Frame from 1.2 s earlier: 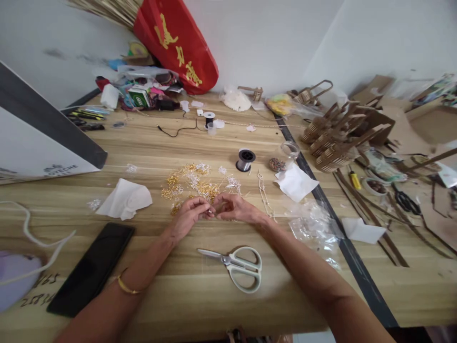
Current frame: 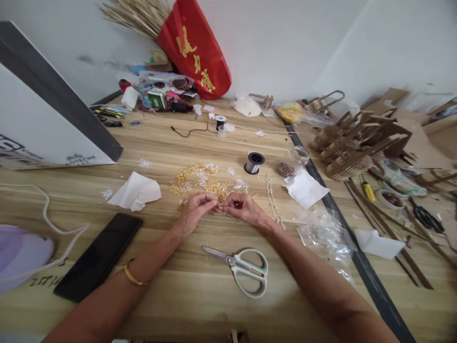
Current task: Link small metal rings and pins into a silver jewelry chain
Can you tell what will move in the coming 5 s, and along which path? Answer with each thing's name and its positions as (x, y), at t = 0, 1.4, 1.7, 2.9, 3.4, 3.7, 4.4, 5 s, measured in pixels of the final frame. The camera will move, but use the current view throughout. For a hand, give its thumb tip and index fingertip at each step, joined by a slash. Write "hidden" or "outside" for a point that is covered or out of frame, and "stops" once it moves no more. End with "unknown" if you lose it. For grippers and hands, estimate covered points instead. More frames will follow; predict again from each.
short silver jewelry chain: (221, 209) (220, 208) (220, 207) (223, 209) (224, 209) (225, 209) (232, 209) (234, 208)
left hand: (220, 202)/(218, 204) (222, 204)/(219, 206) (220, 201)/(217, 204) (221, 204)/(218, 207) (221, 205)/(218, 207) (219, 202)/(217, 204) (209, 194)/(207, 196) (210, 203)/(211, 205)
right hand: (225, 210)/(225, 211) (220, 208)/(223, 211) (220, 207)/(223, 211) (221, 208)/(221, 210) (222, 207)/(223, 210) (223, 205)/(224, 207) (230, 199)/(232, 201) (232, 197)/(233, 199)

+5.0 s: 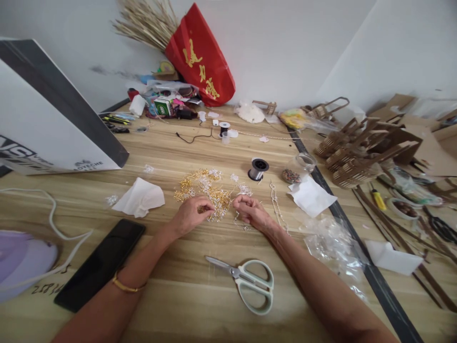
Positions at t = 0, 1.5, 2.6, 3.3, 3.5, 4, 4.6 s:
left hand: (214, 211)/(214, 213) (214, 215)/(213, 219) (196, 206)/(198, 207) (198, 209)/(197, 211) (199, 212)/(198, 214) (199, 205)/(199, 206) (199, 200)/(198, 198)

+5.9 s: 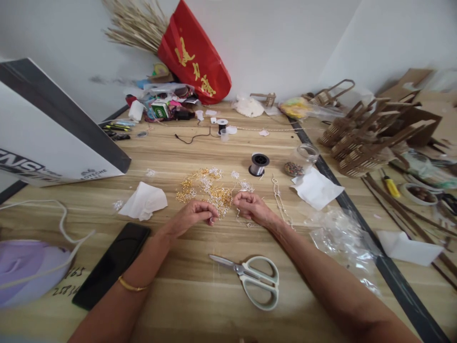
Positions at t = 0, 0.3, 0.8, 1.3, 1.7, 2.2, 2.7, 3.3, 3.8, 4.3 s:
left hand: (215, 216)/(218, 219) (219, 218)/(222, 215) (224, 216)/(228, 218) (221, 211)/(223, 213) (222, 211)/(221, 214) (224, 213)/(224, 212) (225, 211)/(222, 207) (225, 212)/(223, 210) stops
right hand: (235, 203)/(237, 205) (235, 203)/(237, 205) (235, 203)/(238, 205) (236, 202)/(237, 205) (236, 202)/(237, 205) (235, 202)/(237, 205) (233, 207)/(234, 210) (229, 213)/(231, 216) stops

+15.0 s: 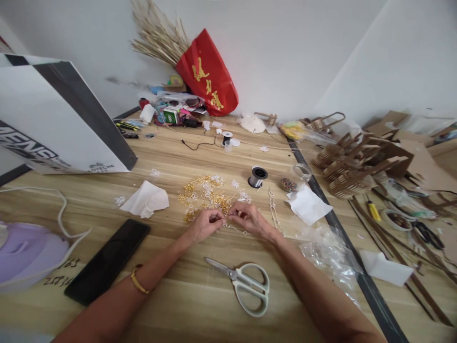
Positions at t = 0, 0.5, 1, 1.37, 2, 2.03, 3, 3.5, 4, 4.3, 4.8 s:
right hand: (228, 217)/(230, 219) (227, 220)/(228, 222) (229, 216)/(231, 219) (228, 218)/(230, 222) (233, 215)/(230, 201) (234, 214)/(232, 198) (229, 217)/(226, 219) (227, 218)/(226, 221) (227, 219)/(226, 221) (226, 224)/(222, 223) (225, 226)/(223, 225)

